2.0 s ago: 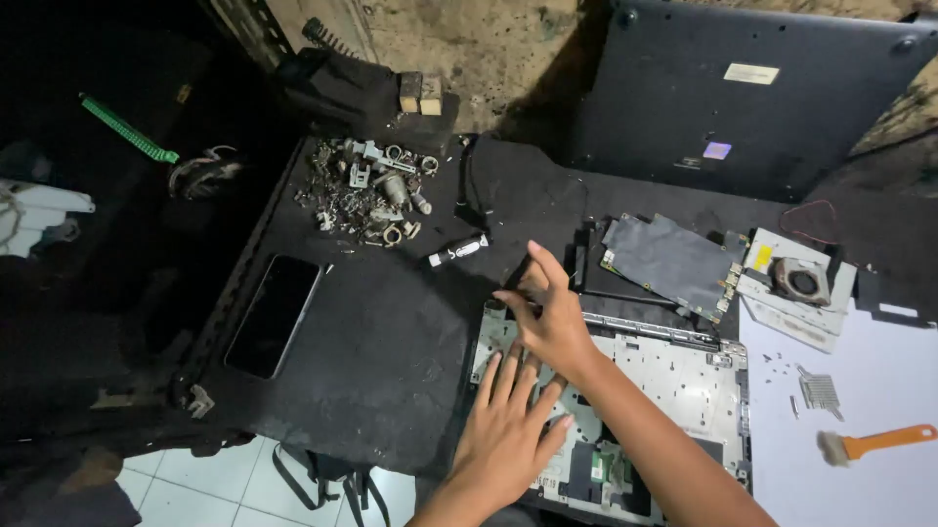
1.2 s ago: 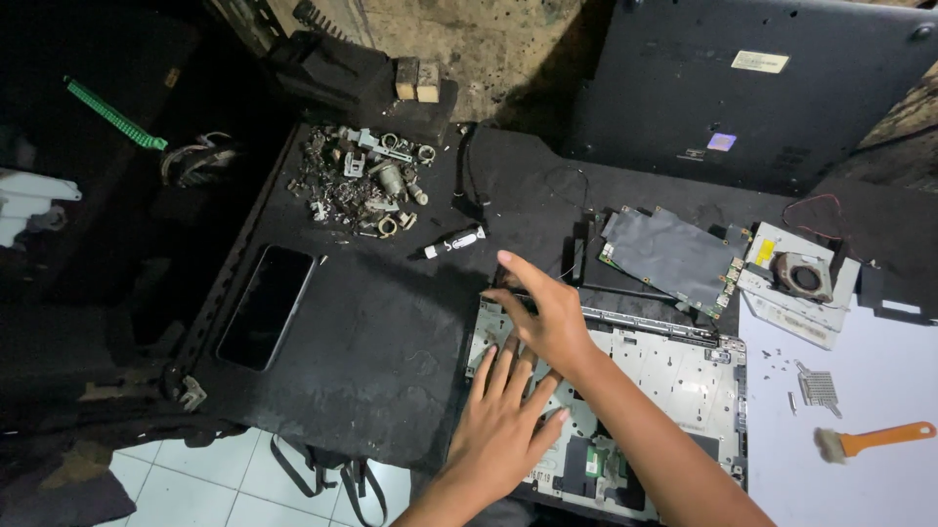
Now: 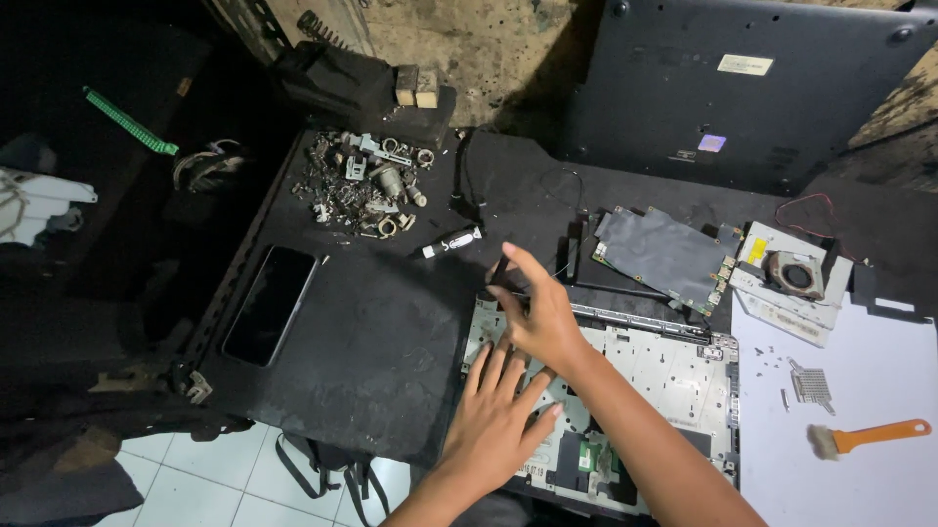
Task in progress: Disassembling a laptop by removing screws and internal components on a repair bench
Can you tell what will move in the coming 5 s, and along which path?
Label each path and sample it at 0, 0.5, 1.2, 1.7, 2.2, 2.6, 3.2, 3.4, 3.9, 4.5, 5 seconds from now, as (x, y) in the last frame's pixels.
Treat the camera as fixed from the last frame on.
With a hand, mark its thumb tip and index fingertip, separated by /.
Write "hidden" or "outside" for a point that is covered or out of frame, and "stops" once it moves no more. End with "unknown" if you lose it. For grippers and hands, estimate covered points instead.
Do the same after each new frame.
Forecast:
black precision screwdriver: (498, 272) (500, 270) (504, 265) (537, 249) (730, 334) outside outside (876, 526) (865, 483) (848, 473) (771, 482)
laptop palmrest chassis with metal plate: (598, 407) (598, 407) (598, 407) (598, 407) (598, 407) (598, 407) (598, 407) (598, 419) (594, 418) (589, 444) (589, 444)
left hand: (560, 407)/(551, 369) (558, 406)/(548, 371) (558, 406)/(552, 367) (559, 408)/(555, 365) (615, 381)/(625, 362) (794, 407)/(787, 399) (706, 435)/(720, 399) (658, 452)/(688, 395) (652, 450)/(683, 395) (649, 489)/(682, 433) (655, 488)/(677, 432)
right hand: (495, 290)/(503, 244) (478, 296)/(511, 240) (495, 283)/(516, 236) (517, 262)/(565, 212) (708, 352)/(818, 296) outside outside outside/(914, 509) (863, 487)/(927, 471) (836, 481)/(910, 466) (767, 509)/(785, 461)

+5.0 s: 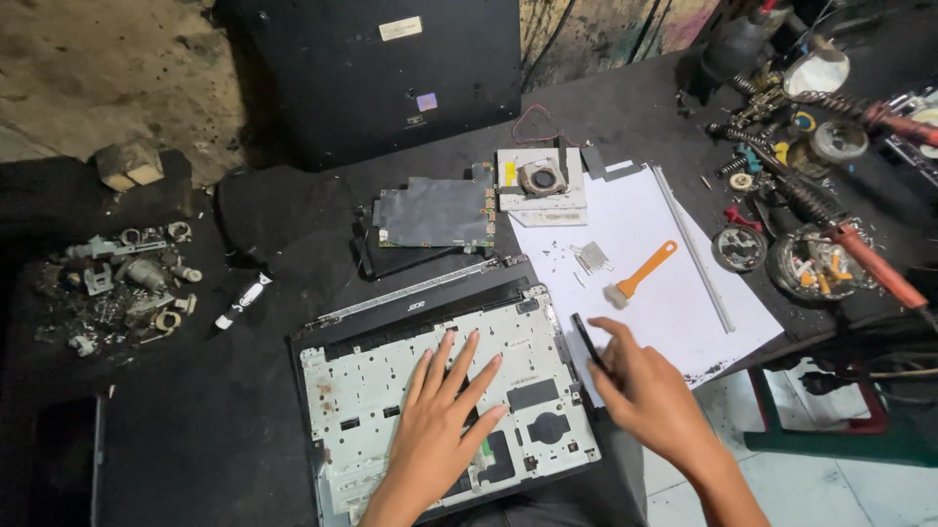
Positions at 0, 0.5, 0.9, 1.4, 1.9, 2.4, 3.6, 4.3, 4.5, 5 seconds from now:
black precision screwdriver: (591, 347) (575, 356) (575, 356) (575, 356) (575, 356) (575, 356) (575, 356) (575, 356) (575, 356) (662, 312)
orange-handled brush: (640, 274) (645, 268) (645, 256) (524, 298) hidden hidden (417, 411) (651, 327) (620, 322) (620, 322)
laptop palmrest chassis with metal plate: (447, 405) (448, 407) (448, 413) (448, 420) (444, 416) (445, 408) (476, 422) (474, 418) (470, 413) (450, 412)
left hand: (505, 408)/(502, 353) (501, 408)/(501, 355) (495, 408)/(500, 360) (485, 398)/(459, 334) (391, 460)/(382, 389) (367, 496)/(326, 386) (390, 483)/(332, 370) (449, 439)/(451, 373) (444, 429)/(440, 366) (425, 441)/(415, 379)
right hand: (591, 370)/(589, 325) (622, 268)/(658, 309) (641, 272)/(632, 296) (538, 297)/(534, 310) (520, 338)/(501, 353) (387, 482)/(397, 495) (423, 401)/(392, 391) (649, 363)/(652, 326) (659, 341)/(674, 317) (657, 315)/(672, 320)

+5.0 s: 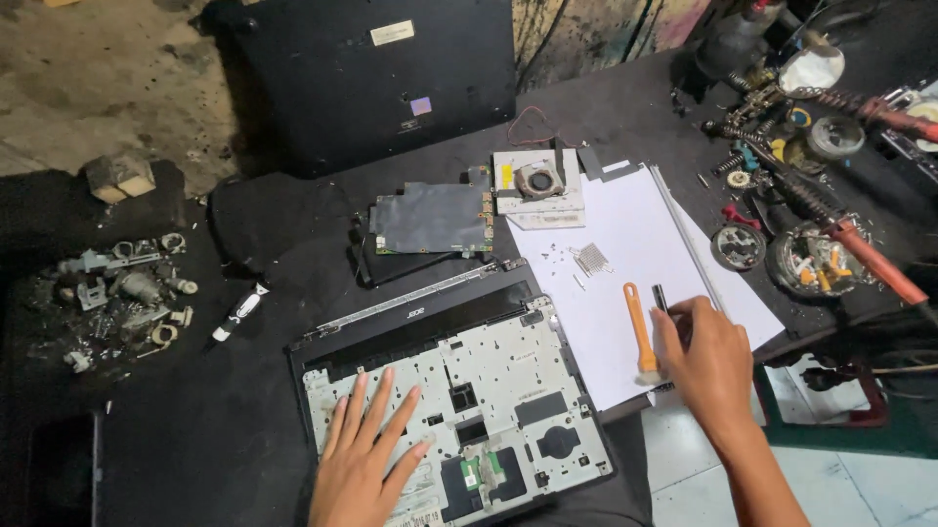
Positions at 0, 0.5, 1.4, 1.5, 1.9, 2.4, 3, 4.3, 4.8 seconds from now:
long silver hinge cover: (687, 240) (686, 238) (434, 382) (431, 371) (450, 365) (449, 366) (439, 368) (390, 306) (404, 302)
left hand: (430, 448)/(418, 386) (426, 443)/(417, 383) (338, 400)/(350, 382) (335, 401)/(345, 384) (357, 404)/(360, 389) (356, 402)/(360, 387) (351, 401)/(355, 384) (315, 340)/(308, 346) (316, 335)/(310, 328)
right hand: (660, 316)/(675, 321) (707, 282)/(724, 285) (524, 385)/(505, 372) (514, 320)/(494, 304) (492, 267)/(501, 261) (500, 266)/(506, 261) (510, 365)/(502, 349) (472, 281)/(466, 287) (502, 264)/(478, 262)

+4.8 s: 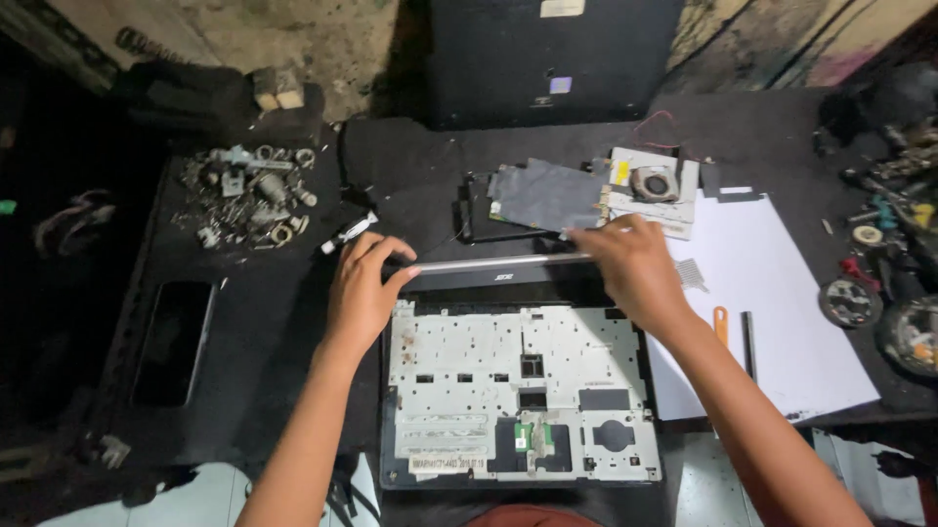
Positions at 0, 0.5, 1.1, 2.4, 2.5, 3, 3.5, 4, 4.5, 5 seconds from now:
left hand: (415, 270)/(410, 262) (525, 272)/(533, 260) (547, 260)/(547, 258) (433, 272)/(431, 267) (436, 271)/(429, 269) (434, 263)/(431, 271) (402, 263)/(395, 266) (419, 269)/(413, 272) (419, 270)/(416, 272) (431, 267)/(426, 271)
right hand: (600, 253)/(578, 245) (600, 252)/(603, 247) (595, 257)/(595, 252) (596, 259)/(590, 251) (596, 258)/(589, 250) (593, 258)/(589, 254) (593, 259)/(588, 254) (593, 261)/(587, 256) (570, 263)/(565, 254) (496, 265)/(496, 260)

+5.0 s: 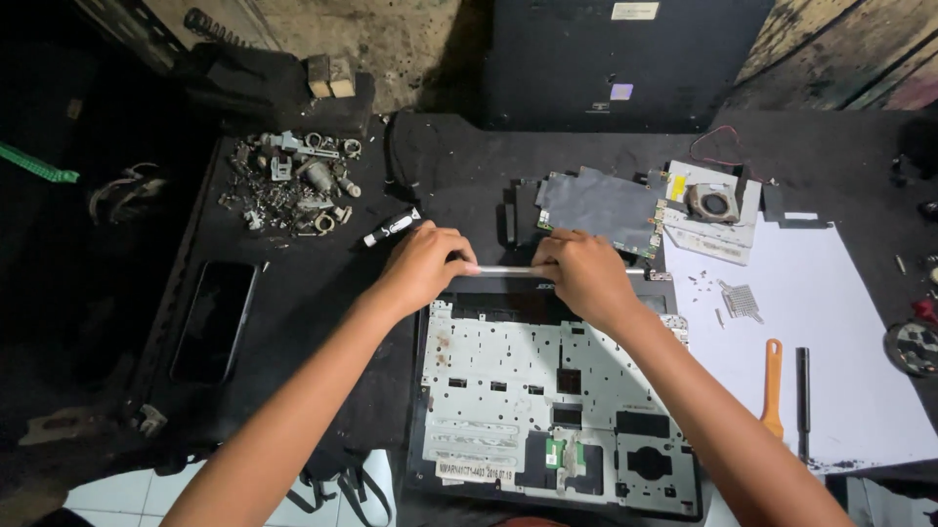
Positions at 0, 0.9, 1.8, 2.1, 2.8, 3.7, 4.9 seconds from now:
orange-handled brush: (772, 389) (772, 389) (772, 389) (772, 389) (759, 371) hidden (430, 318)
laptop palmrest chassis with metal plate: (555, 405) (555, 405) (555, 405) (555, 405) (555, 405) (557, 383) (553, 383)
left hand: (476, 268)/(470, 272) (506, 383)/(516, 349) (547, 403)/(548, 344) (544, 405)/(546, 347) (542, 401)/(548, 350) (541, 401)/(549, 355) (446, 428)/(427, 351)
right hand: (541, 271)/(541, 266) (640, 409)/(644, 360) (615, 410)/(638, 349) (614, 410)/(638, 349) (759, 390)/(776, 408) (669, 343)/(644, 344) (440, 325)/(427, 323)

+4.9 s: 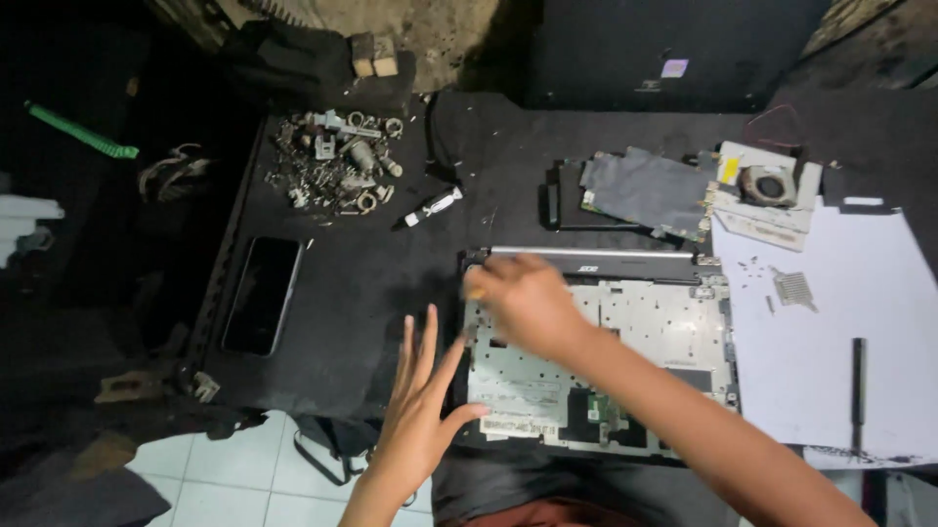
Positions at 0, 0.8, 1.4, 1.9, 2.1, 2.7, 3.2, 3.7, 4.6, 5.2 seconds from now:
orange-handled brush: (476, 293) (841, 313) (882, 362) stops
laptop palmrest chassis with metal plate: (594, 363) (613, 386) (621, 384) (600, 369) (596, 363) (594, 359) (594, 357) (597, 353) (597, 349) (594, 343)
left hand: (486, 403)/(469, 327) (496, 415)/(504, 341) (549, 354)/(540, 280) (514, 356)/(505, 282) (509, 348)/(497, 275) (502, 337)/(474, 269) (504, 334)/(472, 262) (502, 331)/(474, 263) (479, 282)/(473, 235) (478, 278)/(478, 253)
right hand: (482, 302)/(470, 299) (798, 317)/(786, 309) (746, 370)/(766, 325) (694, 326)/(723, 281) (689, 313)/(713, 270) (694, 319)/(716, 276) (697, 318)/(715, 274) (697, 306)/(714, 267) (715, 278)/(735, 245) (698, 281)/(711, 256)

